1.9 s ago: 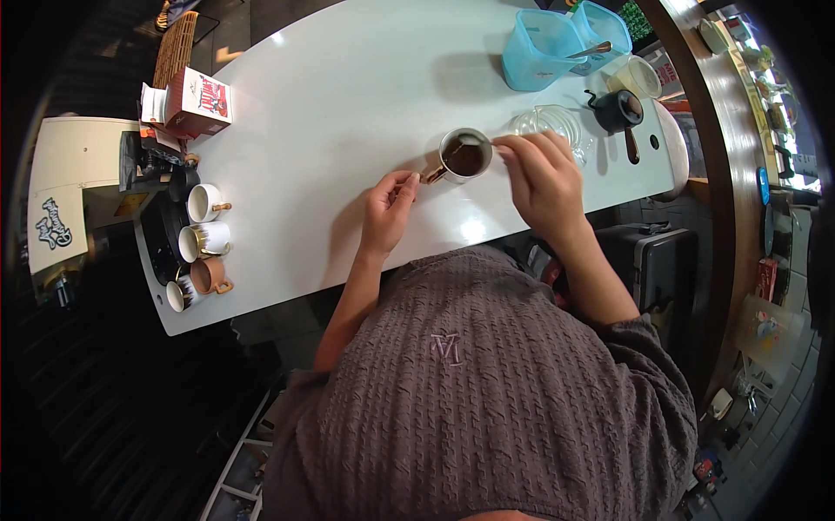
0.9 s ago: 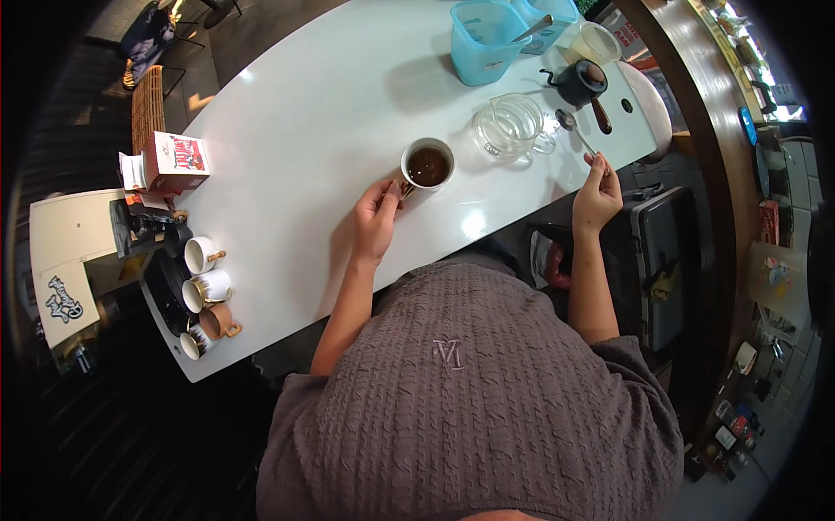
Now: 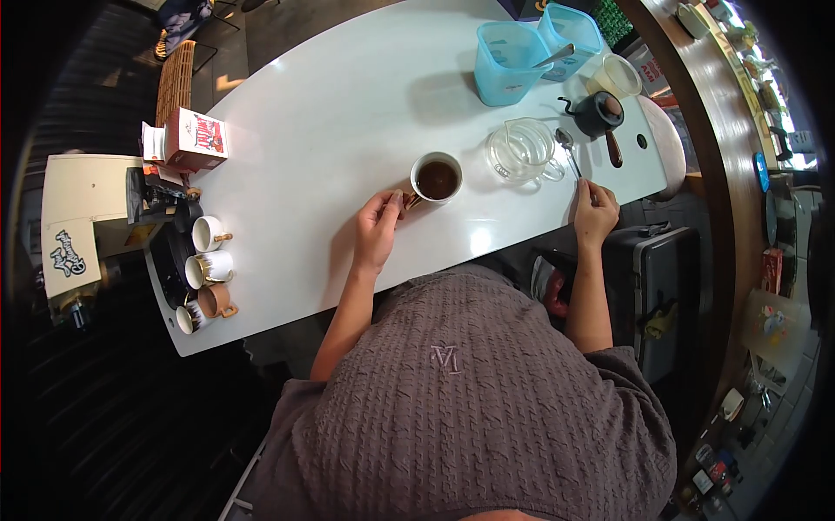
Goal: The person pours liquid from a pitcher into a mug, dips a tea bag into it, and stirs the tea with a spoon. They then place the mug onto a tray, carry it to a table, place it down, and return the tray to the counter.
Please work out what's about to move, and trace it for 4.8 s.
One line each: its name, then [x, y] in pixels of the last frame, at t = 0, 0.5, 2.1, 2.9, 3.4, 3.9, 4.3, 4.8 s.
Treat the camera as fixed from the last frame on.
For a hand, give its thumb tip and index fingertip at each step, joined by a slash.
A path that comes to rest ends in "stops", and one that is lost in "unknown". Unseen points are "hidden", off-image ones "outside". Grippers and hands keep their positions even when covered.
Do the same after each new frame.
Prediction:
white mug with gold handle: [436, 178] [436, 178] [447, 178] [419, 173] [356, 144] [343, 116] stops
left hand: [396, 196]/[407, 197] [389, 200]/[399, 201] [313, 206]/[324, 208] [352, 236]/[362, 234] [308, 284]/[317, 279] [267, 262]/[276, 260] [274, 279]/[283, 276] [350, 428]/[354, 419]
right hand: [583, 183]/[588, 182] [581, 184]/[587, 179] [432, 211]/[439, 212] [435, 200]/[439, 197] [368, 165]/[373, 162] [342, 139]/[351, 139] [337, 160]/[350, 144] [319, 309]/[319, 304]

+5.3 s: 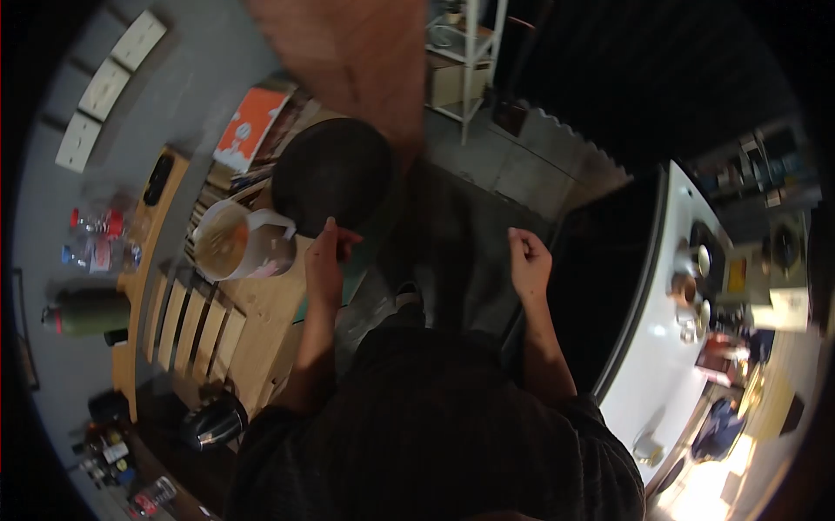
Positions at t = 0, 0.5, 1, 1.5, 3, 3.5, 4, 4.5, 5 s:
white mug with gold handle: [648, 449] [648, 449] [648, 449] [648, 449] [648, 449] [648, 449] [648, 454] [657, 420] [647, 392]
round dark brown serving tray: [334, 178] [326, 176] [368, 166] [507, 184] [648, 404] [650, 395] stops
left hand: [330, 225]/[357, 241] [239, 261]/[253, 260] [268, 198]/[280, 200] [430, 152]/[428, 146] [653, 358]/[644, 351] [656, 348]/[650, 333] [647, 338]/[644, 328] [631, 331]/[624, 325] [627, 335]/[619, 329]
right hand: [514, 233]/[511, 235] [373, 187]/[387, 189] [424, 156]/[422, 163] [579, 249]/[563, 246] [637, 438]/[636, 447] [636, 443]/[633, 452] [652, 448]/[638, 454] [660, 421]/[650, 425] [652, 400]/[641, 414]

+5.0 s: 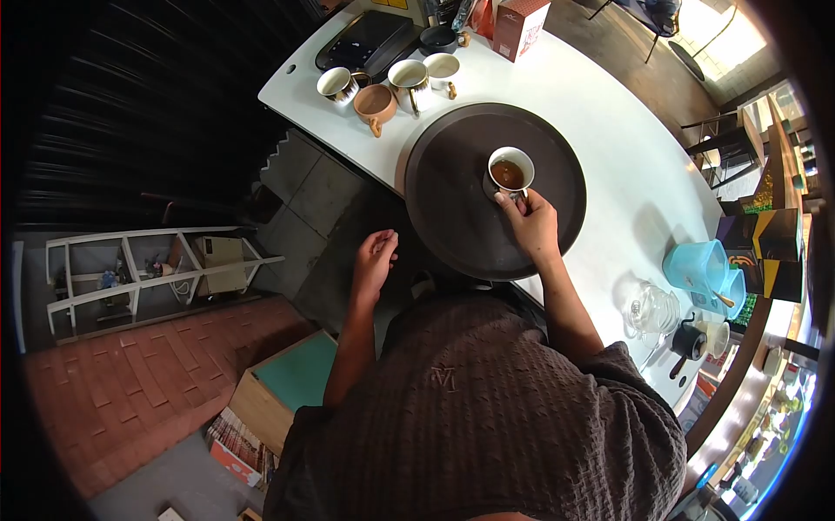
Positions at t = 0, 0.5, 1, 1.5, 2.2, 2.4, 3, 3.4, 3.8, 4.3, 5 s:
white mug with gold handle: [509, 173] [503, 173] [502, 186] [377, 233] [192, 273] [172, 241] [159, 138] [185, 70] [230, 21] outside outside
round dark brown serving tray: [494, 191] [498, 192] [500, 205] [357, 272] [185, 290] [167, 248] [155, 137] [172, 75] [215, 25] outside outside
left hand: [394, 234]/[394, 233] [424, 198]/[407, 200] [422, 223]/[402, 216] [289, 304]/[270, 286] [171, 331]/[169, 323] [157, 297]/[157, 291] [138, 180]/[139, 180] [154, 93]/[159, 89] [200, 27]/[210, 23] outside outside
right hand: [499, 198]/[521, 214] [571, 178]/[585, 169] [586, 183]/[586, 174] [483, 219]/[486, 203] [213, 223]/[218, 218] [185, 185]/[193, 178] [175, 92]/[184, 87] [196, 50]/[208, 45] [237, 14]/[249, 12] outside outside

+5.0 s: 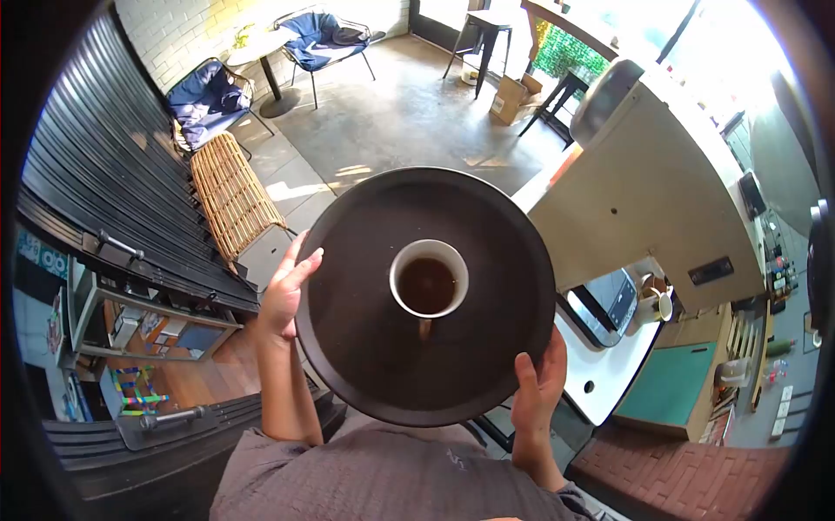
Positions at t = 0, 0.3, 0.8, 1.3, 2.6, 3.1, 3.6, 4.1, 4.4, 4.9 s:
white mug with gold handle: [428, 279] [382, 226] [312, 121] [287, 77] [291, 10] outside outside [269, 1] [271, 9] [276, 21]
round dark brown serving tray: [424, 296] [395, 257] [309, 137] [285, 92] [290, 15] [288, 11] [275, 13] [229, 37] [228, 40] [234, 33]
left hand: [313, 255]/[311, 232] [282, 229]/[285, 209] [246, 137]/[250, 133] [235, 98]/[245, 94] [260, 29]/[267, 29] [263, 19]/[270, 17] [254, 20]/[260, 19] [217, 39]/[218, 43] [214, 42]/[216, 46] [221, 33]/[223, 37]
right hand: [522, 354]/[547, 320] [494, 296]/[521, 257] [365, 145]/[398, 132] [339, 80]/[359, 79] [317, 2]/outside [290, 1]/[292, 1] outside [273, 3]/[273, 6] [274, 11]/[274, 14] [278, 23]/[279, 26]

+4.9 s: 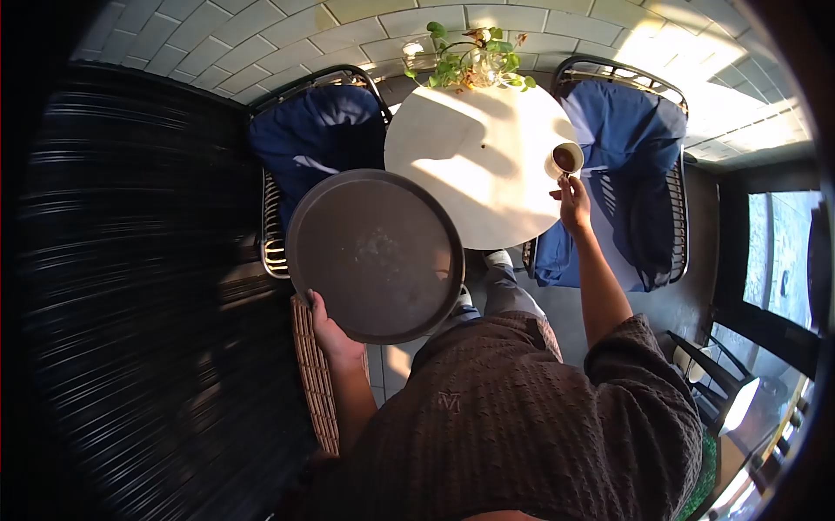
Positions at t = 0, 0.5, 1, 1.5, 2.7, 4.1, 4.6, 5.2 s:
white mug with gold handle: [565, 160] [555, 142] [553, 141] [553, 141] hidden hidden hidden hidden
round dark brown serving tray: [376, 257] [413, 231] [410, 228] [376, 337] outside outside outside outside
left hand: [314, 291]/[328, 271] [349, 274]/[361, 255] [352, 277]/[363, 259] [347, 420]/[348, 394] outside outside outside outside
right hand: [563, 179]/[559, 180] [555, 162]/[551, 161] [562, 162]/[567, 162] [439, 230]/[427, 243] outside outside outside outside

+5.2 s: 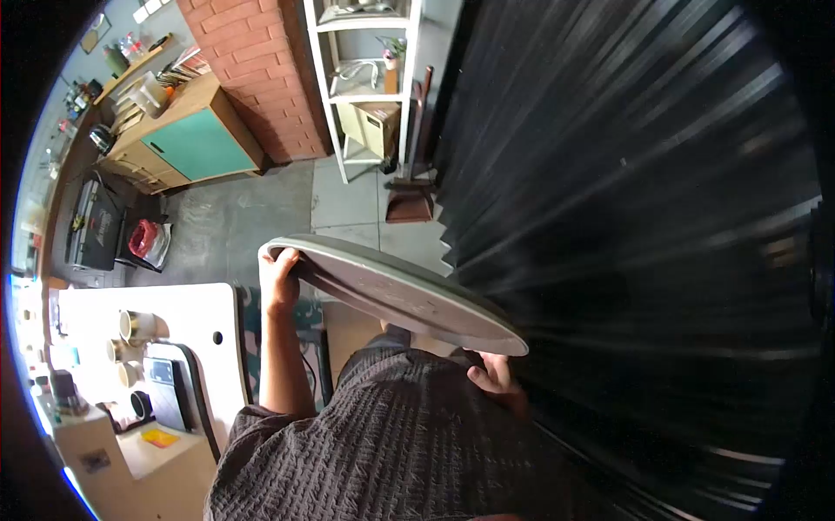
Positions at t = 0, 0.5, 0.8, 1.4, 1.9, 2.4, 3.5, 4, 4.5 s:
round dark brown serving tray: [394, 294] [323, 159] [311, 95] [248, 79] [150, 112] [150, 111] [177, 90] stops
left hand: [291, 245]/[297, 246] [240, 175]/[241, 186] [232, 119]/[233, 130] [179, 118]/[190, 126] [124, 160]/[134, 162] [129, 144]/[132, 151] [160, 106]/[165, 108] [164, 107]/[169, 107] [152, 112]/[157, 116]
right hand: [462, 376]/[467, 332] [436, 202]/[430, 189] [436, 120]/[400, 124] [331, 89]/[332, 95] [204, 92]/[206, 89] [190, 99]/[192, 98] [206, 96]/[215, 91] [209, 97]/[217, 91] [175, 90]/[179, 92]

